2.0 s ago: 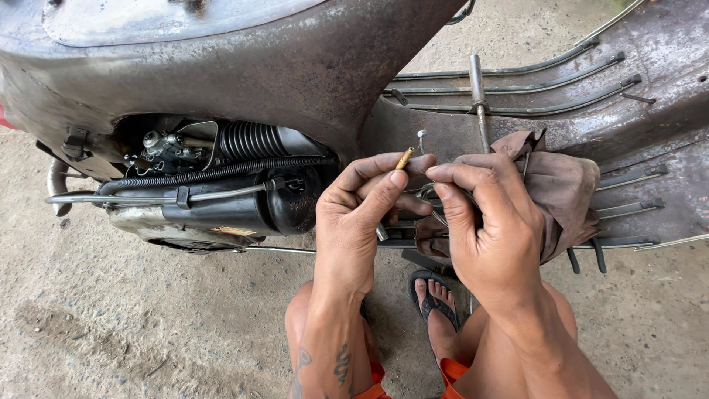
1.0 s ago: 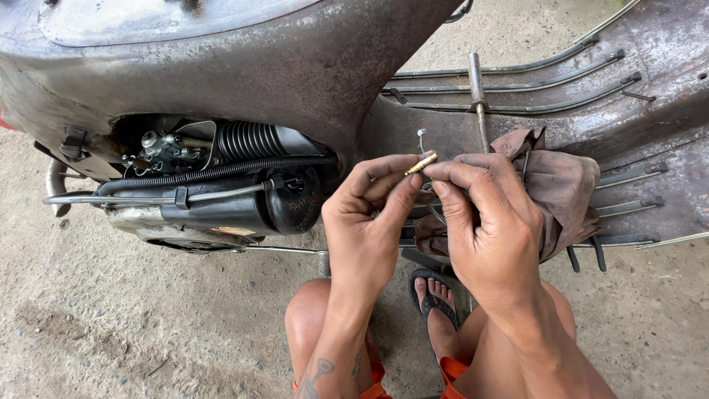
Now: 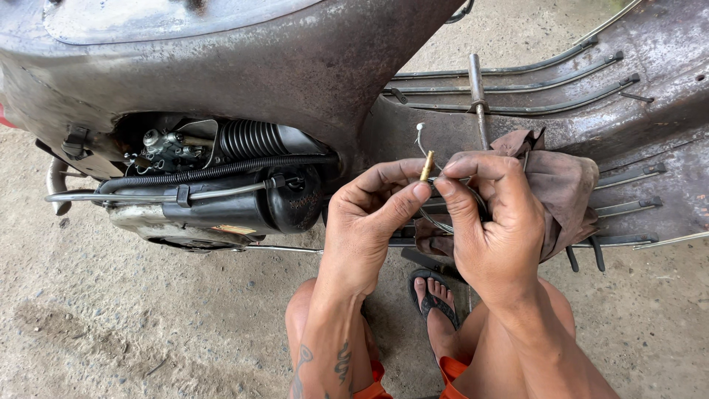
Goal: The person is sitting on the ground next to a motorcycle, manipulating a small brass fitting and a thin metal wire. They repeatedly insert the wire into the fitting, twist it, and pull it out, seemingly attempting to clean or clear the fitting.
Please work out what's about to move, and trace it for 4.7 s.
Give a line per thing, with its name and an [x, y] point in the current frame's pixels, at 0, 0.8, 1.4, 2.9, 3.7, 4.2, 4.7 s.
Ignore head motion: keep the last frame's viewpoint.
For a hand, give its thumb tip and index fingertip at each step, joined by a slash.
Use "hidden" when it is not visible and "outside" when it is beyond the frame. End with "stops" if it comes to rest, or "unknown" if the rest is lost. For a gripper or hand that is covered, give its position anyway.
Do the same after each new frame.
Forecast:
small brass fitting: [428, 167] [404, 158] [409, 158] [420, 165] [435, 167] [401, 150] [411, 161]
coiled metal wire cable: [454, 204] [437, 202] [442, 200] [433, 212] [450, 205] [440, 201] [441, 203]
left hand: [424, 190]/[427, 164] [406, 178]/[410, 162] [409, 177]/[409, 163] [418, 180]/[415, 167] [427, 180]/[428, 173] [398, 167]/[396, 154] [415, 178]/[405, 165]
right hand: [449, 175]/[459, 172] [450, 181]/[453, 171] [447, 177]/[436, 170] [444, 177]/[456, 160] [447, 175]/[463, 160] [443, 177]/[447, 162] [441, 176]/[437, 171]

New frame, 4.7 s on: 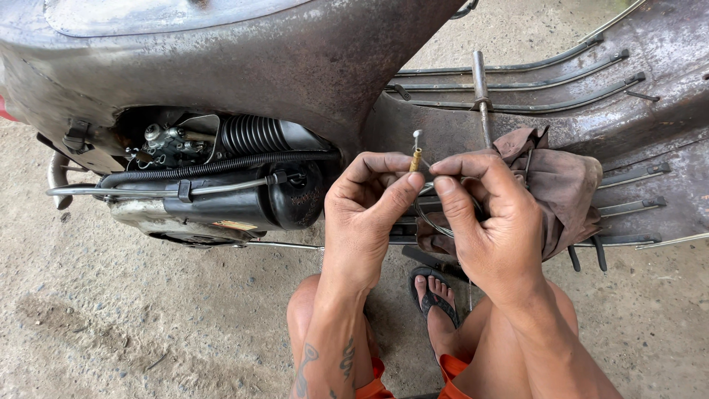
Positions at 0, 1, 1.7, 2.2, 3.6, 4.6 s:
left hand: [419, 178]/[410, 165] [419, 181]/[415, 170] [421, 181]/[416, 174] [397, 164]/[414, 167] [405, 171]/[421, 168] [415, 174]/[427, 166]
right hand: [446, 177]/[441, 171] [446, 176]/[444, 173] [433, 177]/[441, 175] [432, 180]/[434, 179] [436, 193]/[445, 170] [443, 183]/[451, 167]

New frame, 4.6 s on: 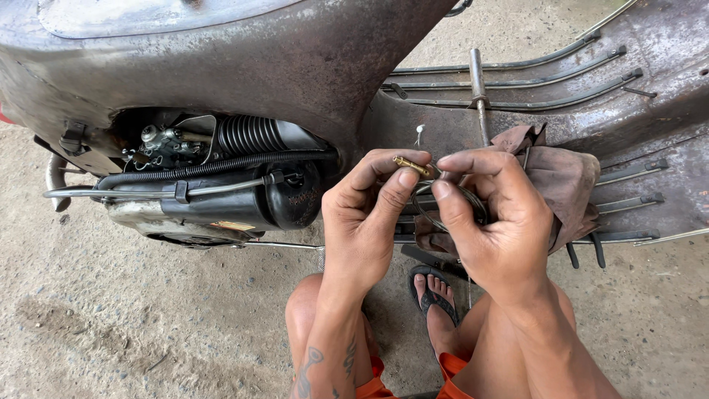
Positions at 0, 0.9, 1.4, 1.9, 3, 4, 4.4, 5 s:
small brass fitting: [412, 166] [415, 169] [413, 168] [417, 166] [416, 166] [423, 168] [421, 170] [367, 151]
left hand: [413, 174]/[425, 165] [419, 178]/[432, 172] [414, 175]/[425, 168] [421, 175]/[422, 162] [417, 175]/[422, 165] [420, 177]/[424, 163] [412, 176]/[419, 162] [354, 155]/[362, 147]
right hand: [442, 182]/[450, 167] [441, 181]/[452, 170] [442, 178]/[445, 172] [450, 172]/[452, 173] [450, 177]/[460, 165] [458, 174]/[471, 174] [454, 176]/[468, 174] [449, 177]/[452, 173]

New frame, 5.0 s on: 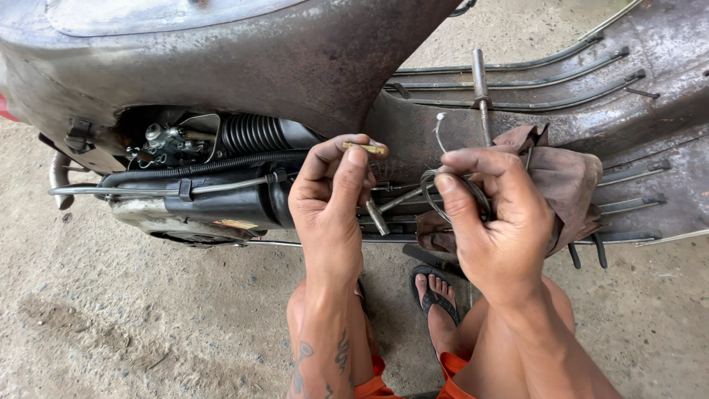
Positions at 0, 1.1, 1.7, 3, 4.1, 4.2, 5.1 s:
small brass fitting: [366, 147] [414, 158] [424, 161] [434, 166] [426, 162] [407, 156] [401, 160]
coiled metal wire cable: [454, 196] [465, 196] [462, 191] [465, 194] [439, 200] [435, 197] [450, 201]
left hand: [353, 152]/[361, 144] [412, 164]/[415, 154] [422, 169]/[423, 159] [432, 176]/[430, 163] [420, 172]/[422, 168] [406, 165]/[407, 161] [395, 167]/[403, 154]
right hand: [448, 173]/[451, 169] [448, 176]/[451, 156] [463, 163]/[472, 151] [460, 166]/[474, 150] [451, 171]/[473, 161] [452, 172]/[476, 166] [435, 184]/[451, 150]

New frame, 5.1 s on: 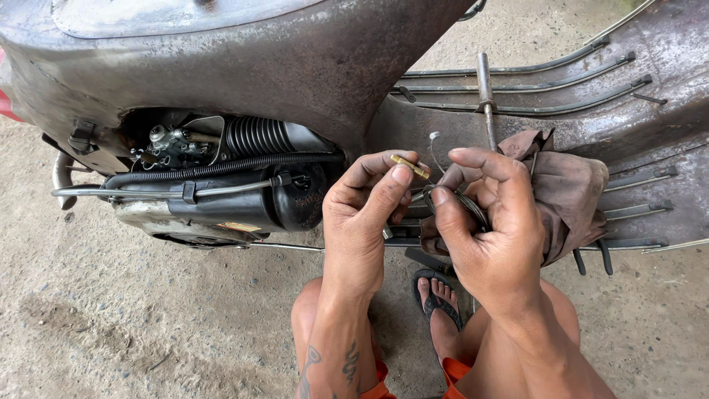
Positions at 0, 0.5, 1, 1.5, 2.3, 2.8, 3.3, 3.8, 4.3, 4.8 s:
small brass fitting: [410, 166] [422, 172] [423, 174] [422, 177] [387, 160] [416, 172] [434, 179] stops
coiled metal wire cable: [459, 208] [455, 207] [459, 210] [455, 203] [443, 217] [462, 214] [476, 216] [479, 218] stops
left hand: [404, 172]/[412, 159] [419, 179]/[425, 168] [419, 181]/[421, 173] [419, 184]/[426, 175] [384, 169]/[386, 163] [414, 182]/[416, 171] [431, 185]/[438, 174] [434, 186]/[439, 174] stops
right hand: [444, 190]/[461, 156] [450, 189]/[463, 155] [457, 180]/[477, 162] [453, 175]/[469, 149] [465, 183]/[465, 177] [453, 186]/[458, 187] stops

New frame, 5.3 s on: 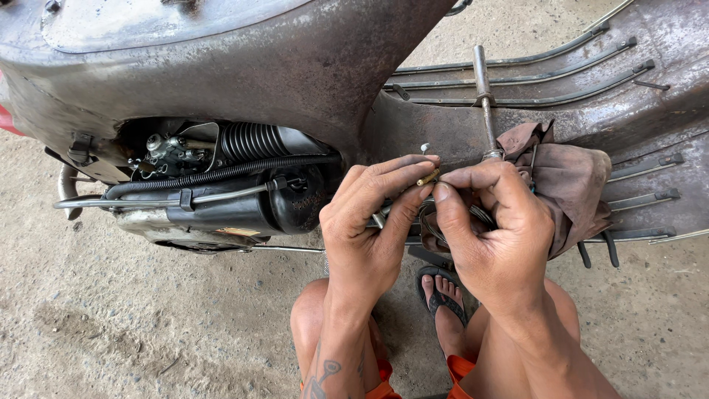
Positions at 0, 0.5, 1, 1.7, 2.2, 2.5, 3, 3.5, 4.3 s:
small brass fitting: [428, 178] [418, 169] [407, 172] [404, 185] [402, 192] [400, 194] [400, 194] [403, 195] [403, 201]
coiled metal wire cable: [474, 214] [461, 204] [453, 210] [455, 215] stops
left hand: [428, 184]/[431, 172] [423, 180]/[420, 171] [402, 182]/[404, 169] [391, 188]/[401, 178] [398, 194]/[408, 188] [393, 194]/[404, 193] [392, 193]/[402, 191] [391, 194]/[404, 189] [398, 203]/[403, 200]
right hand: [448, 185]/[450, 188] [447, 179]/[449, 166] [443, 183]/[451, 163] [431, 193]/[423, 189] stops

